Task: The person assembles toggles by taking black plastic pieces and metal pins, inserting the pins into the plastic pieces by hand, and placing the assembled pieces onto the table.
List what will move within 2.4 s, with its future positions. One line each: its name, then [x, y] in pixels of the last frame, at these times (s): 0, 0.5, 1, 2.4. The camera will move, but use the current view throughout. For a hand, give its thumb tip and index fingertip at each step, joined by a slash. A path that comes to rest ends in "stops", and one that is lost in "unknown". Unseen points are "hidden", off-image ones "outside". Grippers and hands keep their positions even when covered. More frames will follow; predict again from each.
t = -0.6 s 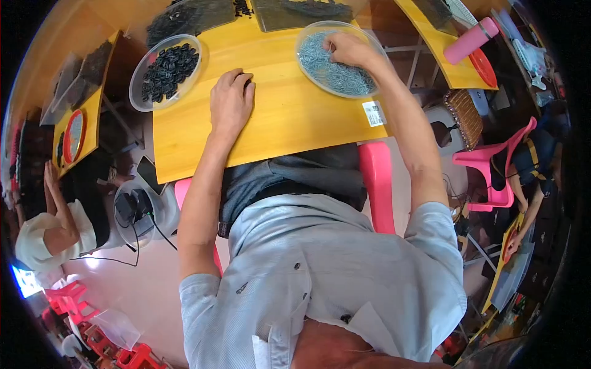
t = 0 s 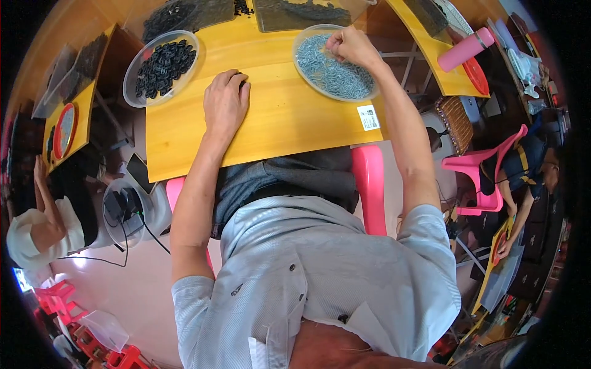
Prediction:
pinch of metal pins: [329, 49] [259, 76] [254, 80] [254, 80]
left hand: [246, 85]/[243, 78] [246, 83]/[240, 77] [242, 82]/[237, 76] [225, 90]/[222, 85]
right hand: [334, 48]/[331, 47] [261, 70]/[260, 68] [272, 60]/[265, 60] [278, 93]/[280, 96]

